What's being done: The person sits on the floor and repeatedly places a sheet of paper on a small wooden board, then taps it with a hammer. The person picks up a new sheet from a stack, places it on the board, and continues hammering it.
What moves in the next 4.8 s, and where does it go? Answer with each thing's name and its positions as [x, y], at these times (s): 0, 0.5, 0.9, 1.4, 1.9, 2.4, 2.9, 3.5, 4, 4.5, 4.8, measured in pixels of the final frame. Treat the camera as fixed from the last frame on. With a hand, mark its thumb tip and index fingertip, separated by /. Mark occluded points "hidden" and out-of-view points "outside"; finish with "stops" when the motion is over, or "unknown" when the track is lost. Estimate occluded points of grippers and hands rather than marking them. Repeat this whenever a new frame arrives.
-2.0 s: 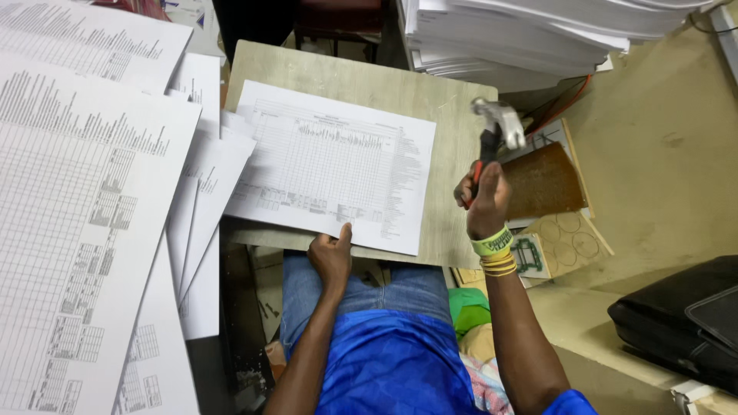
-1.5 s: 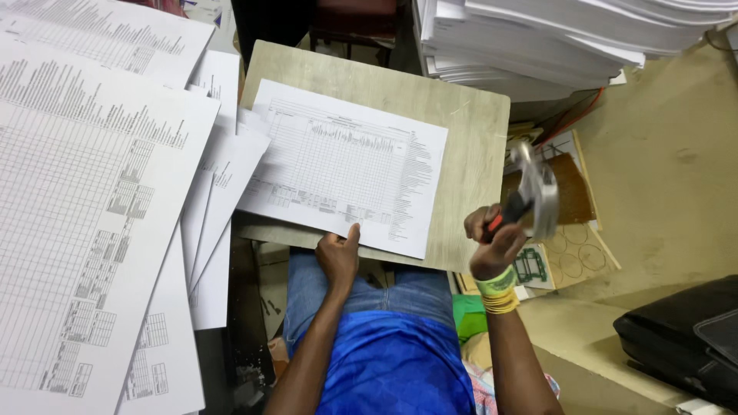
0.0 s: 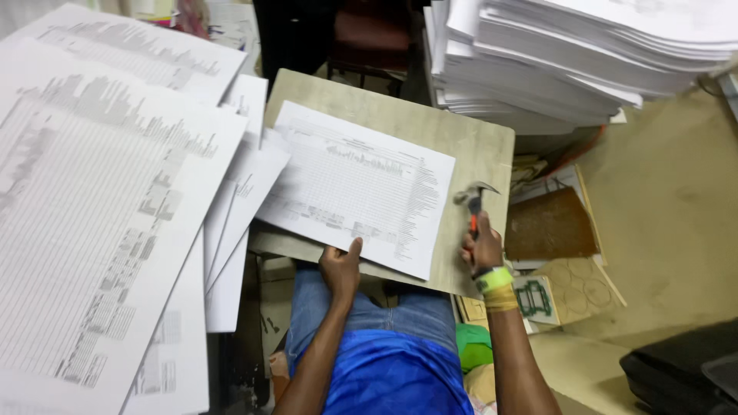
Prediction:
claw hammer with black and orange handle: [474, 211] [529, 297] [518, 267] [496, 261] [493, 263] [492, 260] [506, 285] [498, 281] [507, 292] [560, 321] [540, 291]
printed white form booklet: [354, 191] [411, 155] [113, 95] outside [1, 301] [72, 218] stops
printed white form booklet: hidden outside outside outside outside outside outside outside outside [386, 238] [388, 218]
left hand: [358, 243]/[353, 248] [394, 195]/[387, 176] [159, 259]/[169, 319] [82, 355]/[100, 322] [149, 338]/[136, 330] [336, 230]/[334, 223] [568, 23]/[565, 2] [565, 37]/[580, 12] outside [366, 273]/[357, 266] [369, 255]/[371, 254]
right hand: [485, 212]/[470, 230] [535, 300]/[516, 307] [522, 273]/[504, 282] [499, 265]/[484, 276] [495, 267]/[481, 280] [494, 265]/[480, 276] [503, 293]/[488, 303] [493, 288]/[485, 300] [501, 304]/[491, 309] [551, 323]/[539, 323] [541, 302]/[518, 304]

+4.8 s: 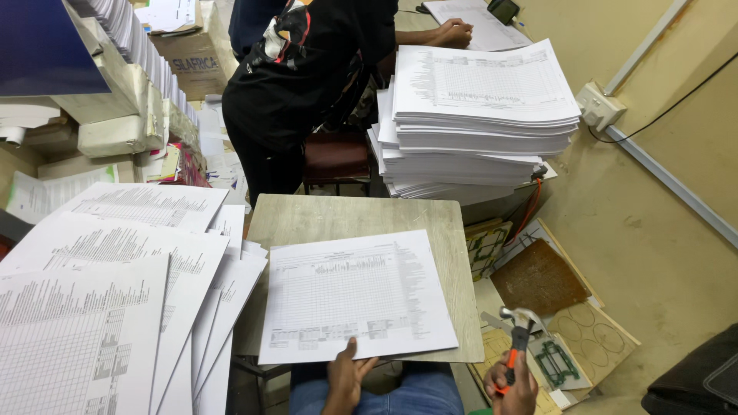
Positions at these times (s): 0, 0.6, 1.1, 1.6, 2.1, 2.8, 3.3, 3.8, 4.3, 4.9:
claw hammer with black and orange handle: [518, 344] [448, 320] [434, 317] [507, 299] [514, 280] [491, 295] [431, 329] [470, 308] [472, 298] [427, 286]
printed white form booklet: [355, 296] [333, 285] [328, 283] [325, 277] [330, 290] [326, 285] [328, 284] [326, 282] [331, 289] [328, 281]
left hand: [354, 339]/[358, 341] [316, 331]/[308, 343] [336, 332]/[322, 336] [331, 340]/[318, 342] [331, 346]/[321, 351] [327, 342]/[326, 355] [330, 339]/[328, 359] [329, 343]/[329, 362] [330, 339]/[328, 361] [330, 336]/[329, 359]
right hand: [521, 354]/[503, 362] [452, 325]/[442, 342] [450, 331]/[445, 340] [512, 334]/[486, 332] [501, 296]/[487, 290] [498, 319]/[469, 325] [445, 337]/[436, 361] [486, 324]/[466, 343] [485, 308]/[464, 325] [440, 292]/[439, 310]

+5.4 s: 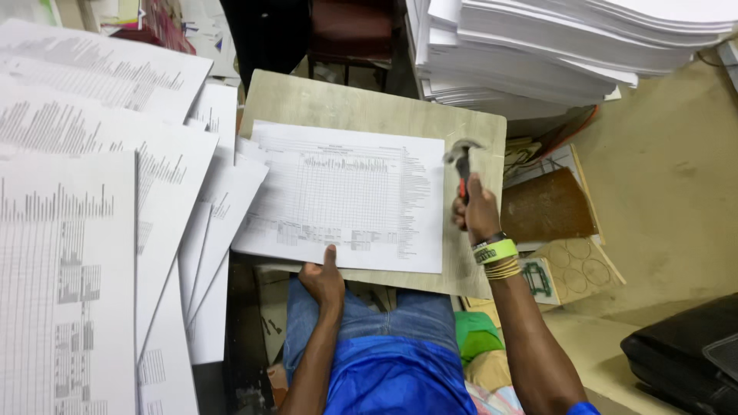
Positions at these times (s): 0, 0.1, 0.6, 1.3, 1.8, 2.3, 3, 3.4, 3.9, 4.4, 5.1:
claw hammer with black and orange handle: [464, 171] [503, 135] [513, 176] [473, 76] outside outside outside outside [289, 206] [449, 257] [520, 237]
left hand: [332, 248]/[329, 255] [331, 249]/[327, 256] [329, 245]/[329, 263] [327, 239]/[326, 248] [326, 234]/[320, 258] [325, 235]/[321, 260] [327, 235]/[324, 257] [326, 232]/[320, 258] [326, 243]/[327, 253] [327, 241]/[320, 268] [327, 241]/[324, 263]
right hand: [477, 166]/[461, 190] [512, 160]/[484, 175] [486, 174]/[474, 182] [498, 82]/[459, 106] outside outside outside outside [299, 225]/[290, 237] [466, 271]/[450, 285] [504, 235]/[478, 238]

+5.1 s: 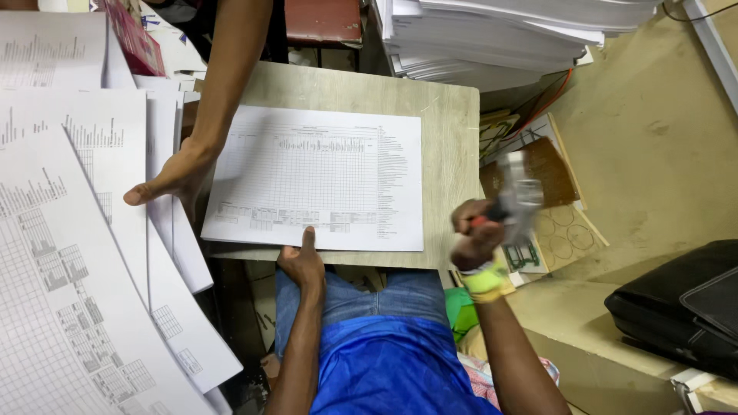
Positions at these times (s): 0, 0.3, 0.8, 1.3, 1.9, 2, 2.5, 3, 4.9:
claw hammer with black and orange handle: [502, 210] [473, 208] [441, 140] [428, 197] [460, 253] [442, 227] [457, 164] [487, 175] [455, 207]
left hand: [311, 229]/[309, 251] [311, 231]/[311, 242] [311, 229]/[310, 249] [311, 228]/[311, 241] [311, 227]/[311, 236] [312, 227]/[313, 237] [312, 230]/[314, 244] [312, 228]/[313, 244] unknown
right hand: [486, 209]/[460, 214] [444, 211]/[442, 220] [449, 154]/[438, 171] [437, 208]/[429, 228] [452, 253]/[437, 270] [453, 230]/[440, 254] [470, 174]/[448, 197] [497, 188]/[467, 200] [458, 209]/[442, 228]

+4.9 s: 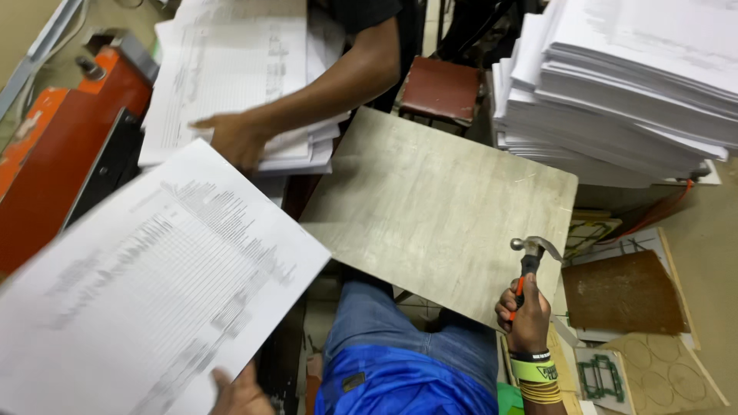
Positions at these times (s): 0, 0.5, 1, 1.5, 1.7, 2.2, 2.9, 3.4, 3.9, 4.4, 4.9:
claw hammer with black and orange handle: [528, 271] [398, 156] [518, 327] [554, 364] [544, 352] [542, 350] [539, 347] [507, 300] [555, 316] [548, 350] [529, 259]
printed white form booklet: hidden [160, 314] [254, 238] stops
printed white form booklet: [652, 35] [652, 35] [652, 35] [686, 41] [692, 45] [543, 222] [444, 254] [423, 216] [422, 216] [424, 212] [418, 210]
right hand: [530, 273]/[510, 288] [427, 181]/[386, 209] [503, 334]/[501, 353] [540, 372]/[533, 381] [531, 360]/[528, 373] [545, 373]/[520, 370] [502, 345]/[515, 350] [510, 313]/[499, 324] [556, 334]/[528, 341] [535, 349]/[515, 345] [537, 268]/[517, 280]

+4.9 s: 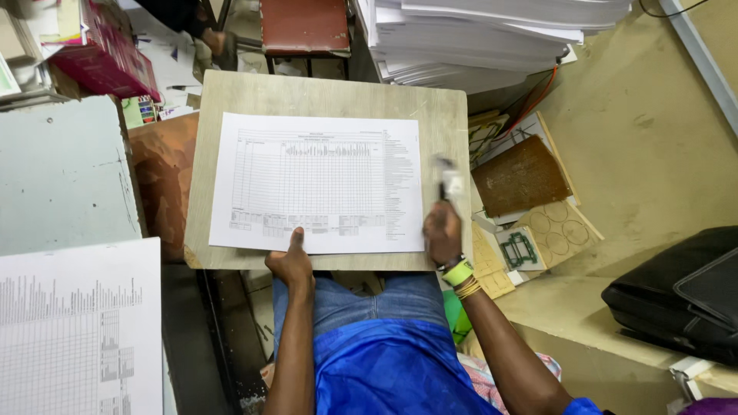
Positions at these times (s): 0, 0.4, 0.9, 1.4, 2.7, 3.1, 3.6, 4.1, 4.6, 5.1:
claw hammer with black and orange handle: [444, 196] [437, 194] [464, 148] [486, 126] [470, 132] [484, 130] [490, 215] [477, 269] [428, 268] [506, 221]
right hand: [453, 203]/[438, 220] [448, 200]/[436, 224] [479, 164]/[459, 184] [472, 143]/[452, 159] [468, 146]/[445, 171] [502, 148]/[470, 166] [477, 223]/[450, 230] [483, 285]/[463, 279] [442, 274]/[428, 299] [517, 242]/[479, 250]

